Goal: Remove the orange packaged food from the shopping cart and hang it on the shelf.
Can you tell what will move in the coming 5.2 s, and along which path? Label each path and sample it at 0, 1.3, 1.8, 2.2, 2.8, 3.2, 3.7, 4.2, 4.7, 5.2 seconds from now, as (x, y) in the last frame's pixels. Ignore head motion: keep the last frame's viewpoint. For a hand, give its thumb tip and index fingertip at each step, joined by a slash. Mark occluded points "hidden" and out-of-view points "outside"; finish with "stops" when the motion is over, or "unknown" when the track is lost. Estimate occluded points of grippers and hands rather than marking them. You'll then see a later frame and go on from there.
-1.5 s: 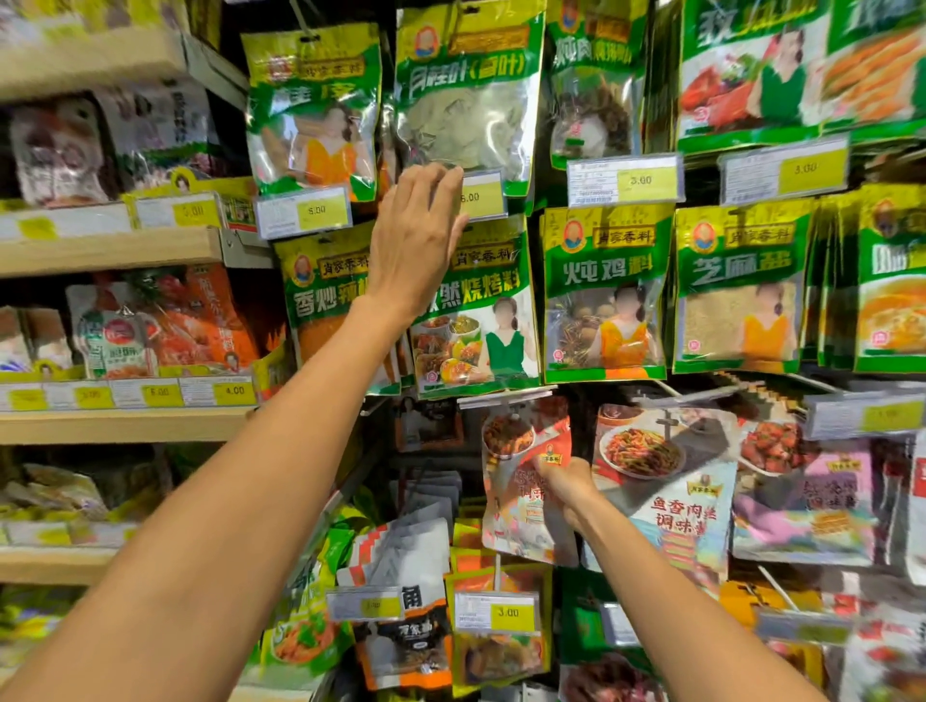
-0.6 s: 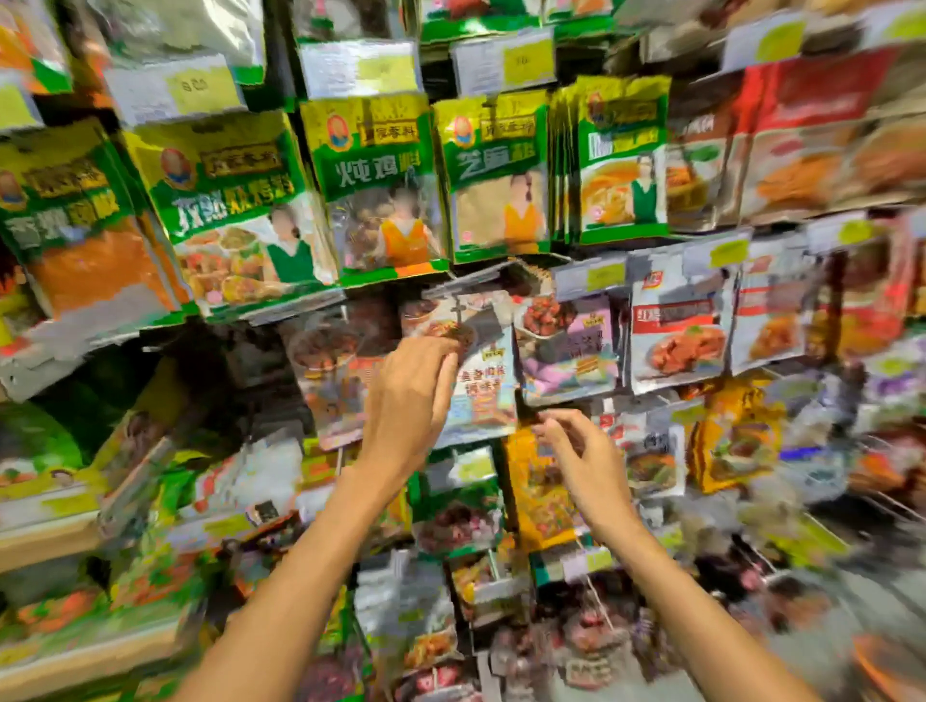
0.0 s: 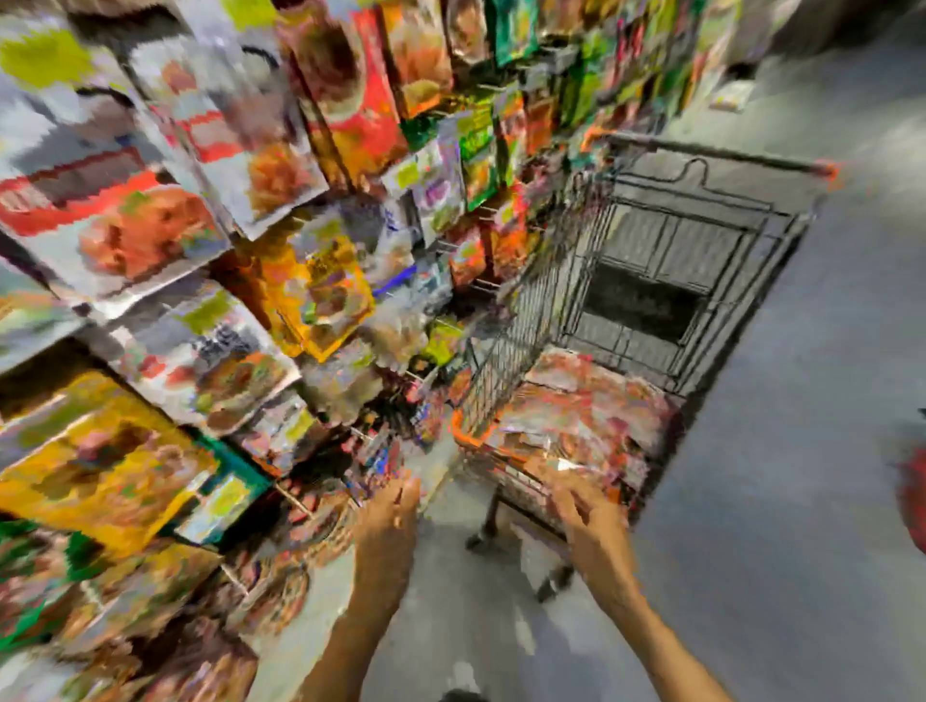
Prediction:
orange mapo tofu sauce packet: hidden (570, 457) (588, 449) (590, 446) (610, 396) (580, 315) (237, 305) outside outside outside
orange mapo tofu sauce packet: hidden (540, 405) (536, 417) (540, 415) (542, 378) (456, 312) outside hidden hidden hidden
left hand: (418, 509)/(434, 506) (538, 410)/(521, 398) (534, 432)/(517, 406) (537, 419)/(520, 414) (539, 381)/(524, 391) (442, 323)/(434, 331) outside unknown
right hand: (555, 489)/(544, 505) (578, 481)/(588, 490) (613, 470)/(616, 483) (590, 475)/(596, 475) (607, 420)/(611, 422) (588, 325)/(588, 332) (277, 304)/(288, 308) outside outside outside

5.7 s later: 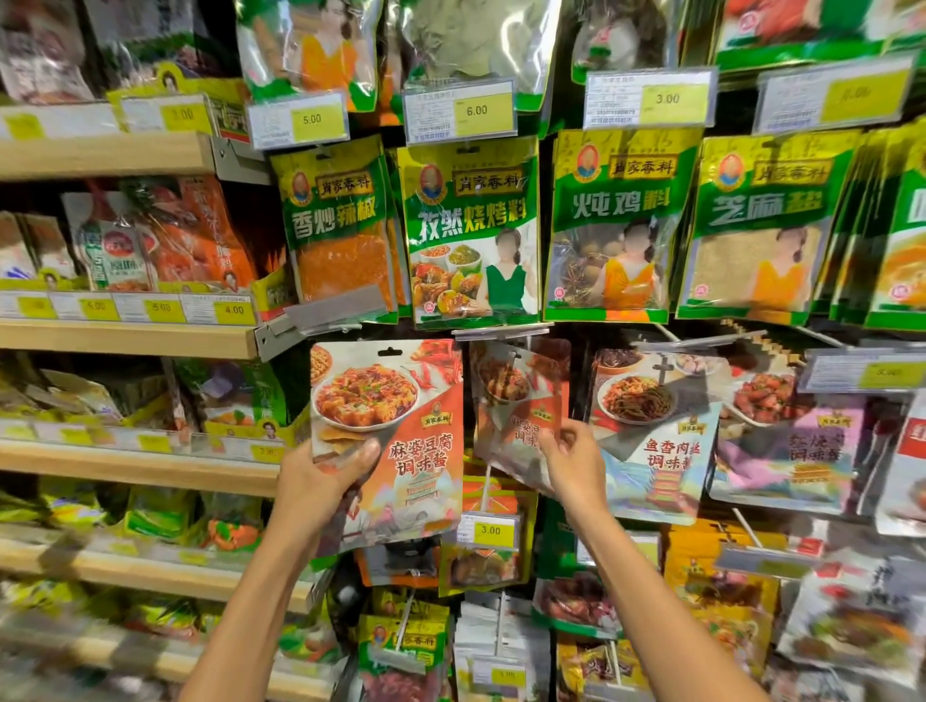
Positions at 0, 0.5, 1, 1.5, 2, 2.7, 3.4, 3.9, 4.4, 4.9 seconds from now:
orange mapo tofu sauce packet: (518, 411) (511, 359) hidden hidden hidden hidden hidden hidden hidden hidden
orange mapo tofu sauce packet: (386, 440) (501, 473) (515, 443) (512, 436) (516, 415) (511, 406) (539, 399) stops
left hand: (378, 444)/(366, 452) (447, 413)/(444, 424) (475, 106)/(462, 58) (474, 124)/(460, 74) (470, 126)/(459, 74) (474, 131)/(463, 78) (772, 460)/(769, 467) outside outside outside
right hand: (540, 428)/(547, 426) (529, 459)/(529, 457) (543, 434)/(543, 435) (540, 425)/(538, 424) (534, 409)/(533, 419) (542, 413)/(559, 396) outside/(902, 621) unknown

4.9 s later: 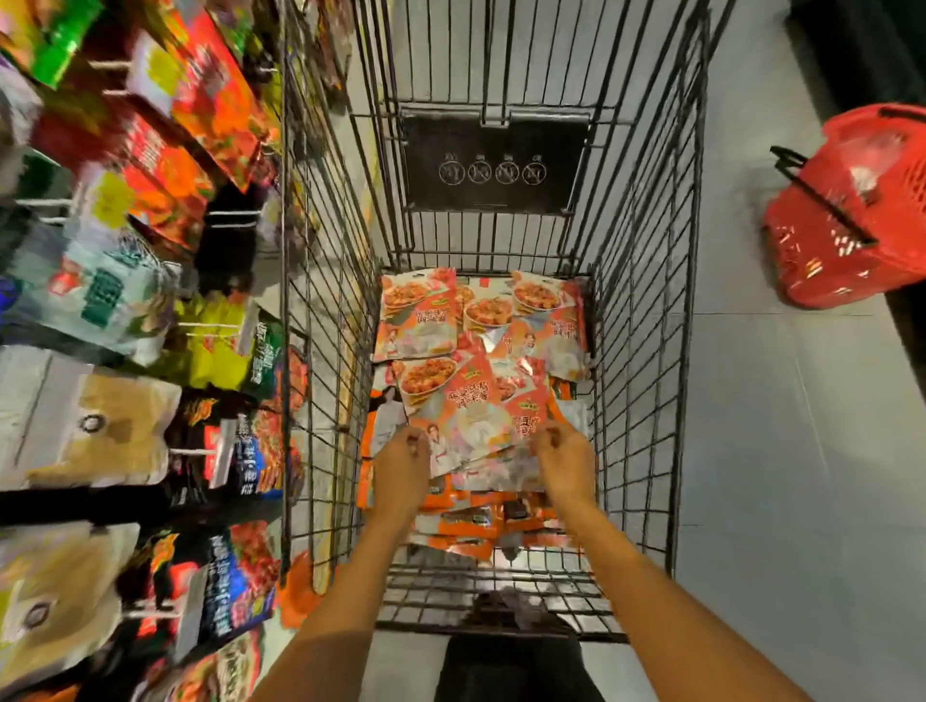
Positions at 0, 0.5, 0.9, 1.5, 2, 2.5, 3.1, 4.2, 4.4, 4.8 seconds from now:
orange mapo tofu sauce packet: (521, 417) (518, 420) (516, 426) (539, 403) (412, 349) hidden hidden hidden hidden hidden
orange mapo tofu sauce packet: (454, 405) (457, 411) (445, 421) (411, 408) outside hidden hidden hidden hidden hidden
left hand: (423, 433)/(424, 435) (445, 407)/(389, 401) (438, 426)/(416, 423) (407, 397)/(393, 410) outside unknown
right hand: (543, 432)/(533, 434) (528, 424)/(536, 415) (533, 433)/(531, 439) (540, 400)/(546, 419) (426, 355)/(443, 366) unknown

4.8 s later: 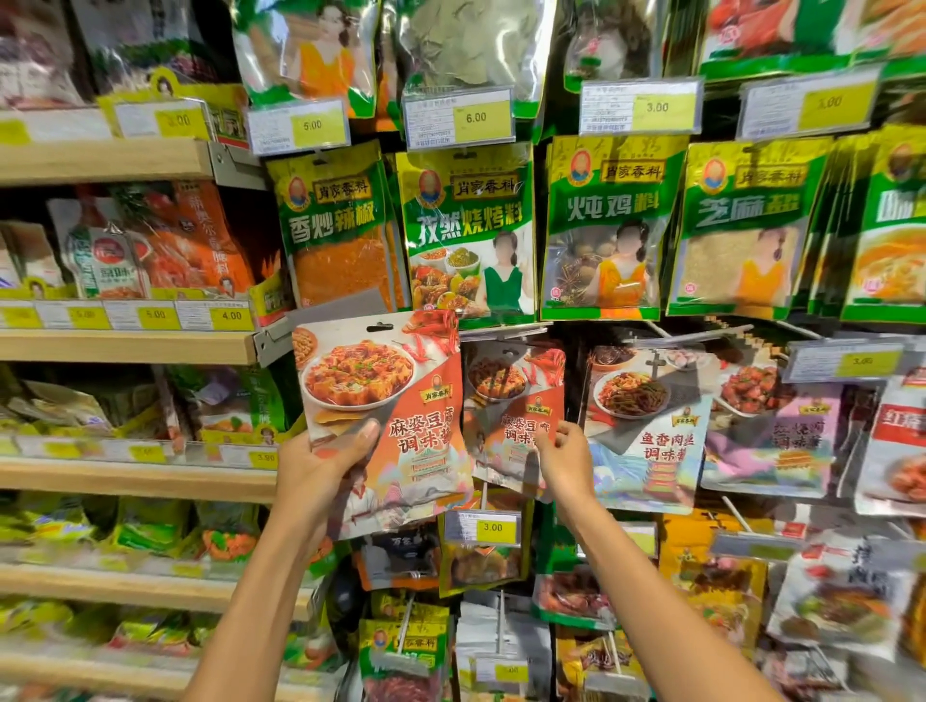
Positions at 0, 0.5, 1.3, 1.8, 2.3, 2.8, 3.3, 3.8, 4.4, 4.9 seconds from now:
orange mapo tofu sauce packet: (514, 412) (524, 354) hidden hidden hidden hidden hidden hidden hidden hidden
orange mapo tofu sauce packet: (385, 420) (503, 471) (517, 446) (510, 430) (509, 413) (508, 409) (545, 426) stops
left hand: (374, 424)/(365, 451) (491, 475)/(486, 485) (464, 131)/(452, 81) (465, 127)/(452, 85) (461, 129)/(451, 81) (460, 136)/(454, 82) (594, 316)/(594, 308) outside outside outside
right hand: (538, 427)/(544, 426) (533, 445)/(533, 440) (539, 423)/(542, 425) (534, 409)/(537, 410) (529, 387)/(535, 398) (546, 394)/(563, 391) (750, 458)/(724, 461) outside outside outside

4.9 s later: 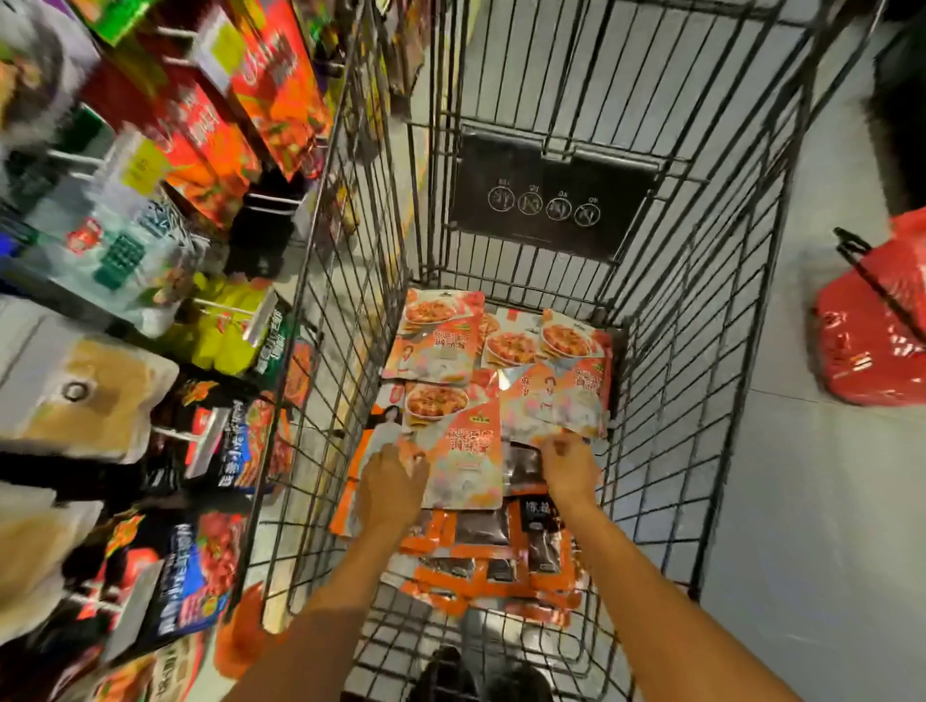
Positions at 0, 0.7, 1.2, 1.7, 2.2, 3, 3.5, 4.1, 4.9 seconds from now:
orange mapo tofu sauce packet: (518, 382) (516, 385) (523, 503) (522, 495) (524, 499) (449, 440) hidden hidden hidden
orange mapo tofu sauce packet: (453, 443) (456, 440) (424, 462) (431, 464) (432, 467) outside hidden hidden hidden
left hand: (426, 455)/(405, 453) (434, 463)/(426, 458) (400, 474)/(390, 482) (424, 468)/(396, 481) (427, 478)/(402, 467) outside unknown
right hand: (549, 439)/(547, 448) (543, 435)/(546, 443) (534, 586)/(536, 573) (519, 504)/(545, 530) (512, 492)/(523, 496) (444, 504)/(465, 500) unknown

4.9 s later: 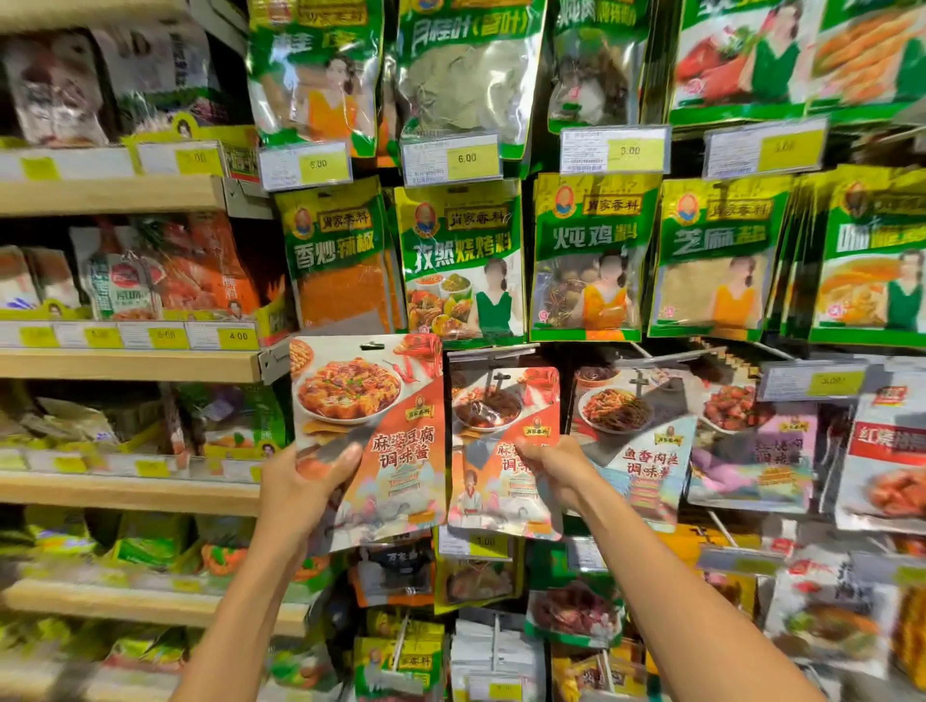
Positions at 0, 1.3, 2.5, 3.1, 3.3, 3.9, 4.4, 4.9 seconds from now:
orange mapo tofu sauce packet: (369, 440) (510, 454) (514, 445) (499, 437) (503, 431) (511, 451) (511, 451) hidden
left hand: (359, 443)/(347, 448) (428, 198)/(416, 168) (457, 165)/(444, 123) (456, 168)/(445, 123) (457, 167)/(446, 121) (530, 338)/(531, 323) outside outside
right hand: (513, 445)/(514, 447) (537, 445)/(535, 443) (536, 434)/(545, 433) (519, 431)/(534, 436) (525, 425)/(538, 429) (614, 463)/(613, 459) outside outside

